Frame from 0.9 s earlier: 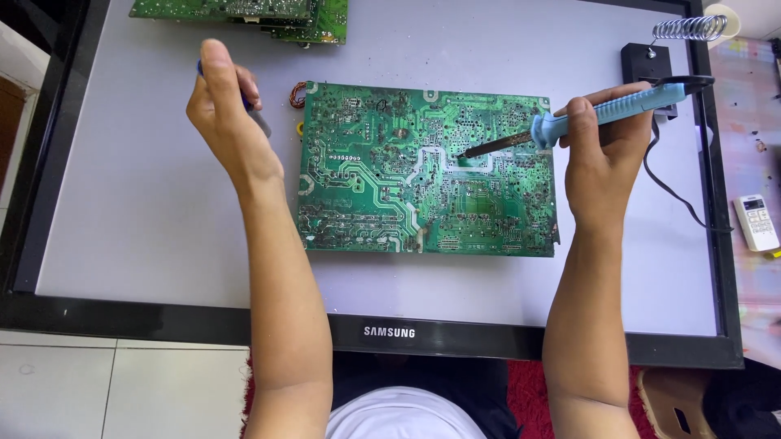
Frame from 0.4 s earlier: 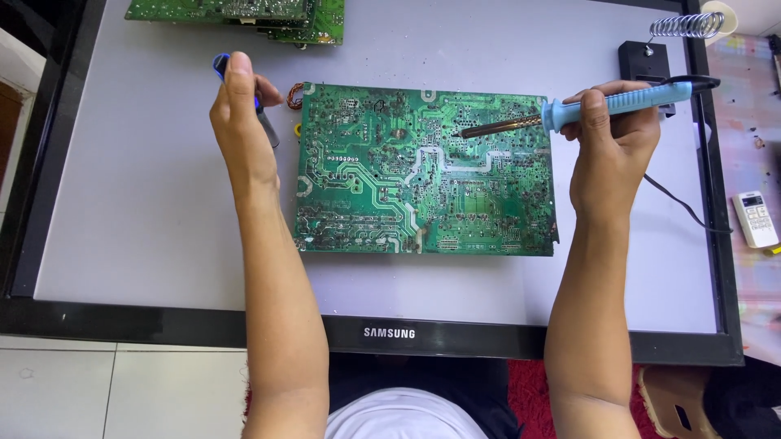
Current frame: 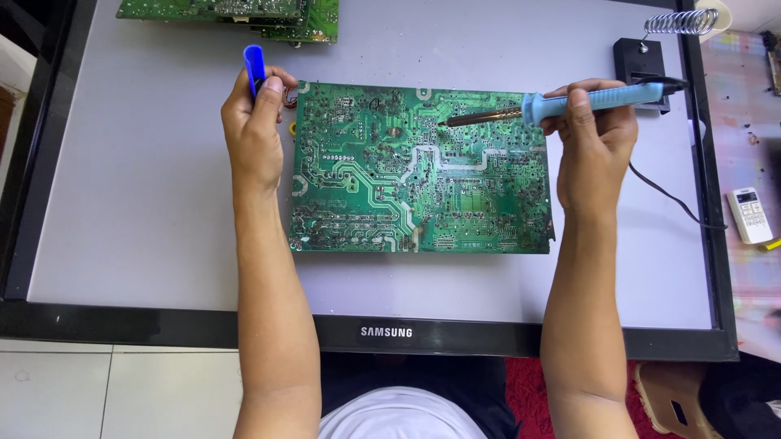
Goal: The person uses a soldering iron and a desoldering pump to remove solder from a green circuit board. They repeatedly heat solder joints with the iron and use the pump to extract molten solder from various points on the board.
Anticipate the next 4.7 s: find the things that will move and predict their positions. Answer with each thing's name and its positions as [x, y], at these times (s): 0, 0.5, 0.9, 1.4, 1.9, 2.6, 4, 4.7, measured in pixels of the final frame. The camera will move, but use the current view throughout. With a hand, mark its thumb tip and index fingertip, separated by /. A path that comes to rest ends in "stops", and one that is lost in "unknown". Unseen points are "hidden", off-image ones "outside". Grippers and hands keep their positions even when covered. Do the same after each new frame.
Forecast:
light blue soldering iron: [553, 107] [537, 105] [528, 108] stops
blue and silver desoldering pump: [260, 88] [211, 98] [253, 93] [303, 98] [301, 99] [291, 97] [389, 57] [395, 57]
left hand: [274, 82]/[290, 85] [198, 77]/[219, 92] [244, 77]/[264, 93] [300, 79]/[315, 94] [296, 80]/[314, 94] [288, 81]/[304, 91] [393, 33]/[410, 48] [401, 35]/[417, 51]
right hand: [575, 90]/[572, 95] [559, 91]/[559, 93] [548, 97]/[552, 97] [526, 93]/[539, 89] [545, 84]/[551, 90] [554, 88]/[559, 92] stops

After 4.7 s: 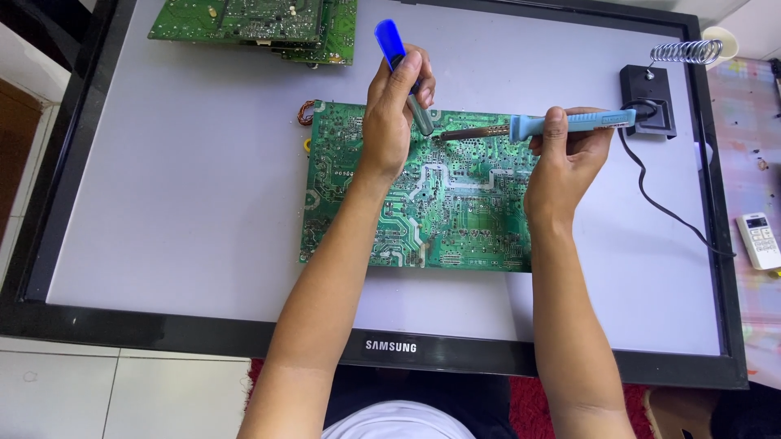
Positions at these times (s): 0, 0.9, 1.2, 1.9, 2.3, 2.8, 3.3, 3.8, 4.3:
light blue soldering iron: [536, 127] [547, 122] [534, 126] [525, 126] [516, 112] [514, 114] [517, 120] [519, 127] [524, 126]
blue and silver desoldering pump: [408, 80] [360, 73] [319, 115] [317, 110] [318, 110] [324, 110] [337, 104] [380, 80] [400, 79]
left hand: [413, 61]/[428, 75] [378, 59]/[386, 58] [229, 91]/[320, 130] [309, 87]/[327, 100] [312, 87]/[325, 107] [320, 88]/[332, 106] [335, 83]/[348, 100] [385, 59]/[394, 76] [408, 60]/[418, 74]
right hand: [560, 109]/[565, 119] [579, 106]/[583, 114] [565, 109]/[569, 117] [538, 113]/[547, 115] [510, 102]/[522, 99] [506, 111]/[513, 102] [507, 118]/[512, 108] [517, 122]/[524, 114] [525, 118]/[533, 113]

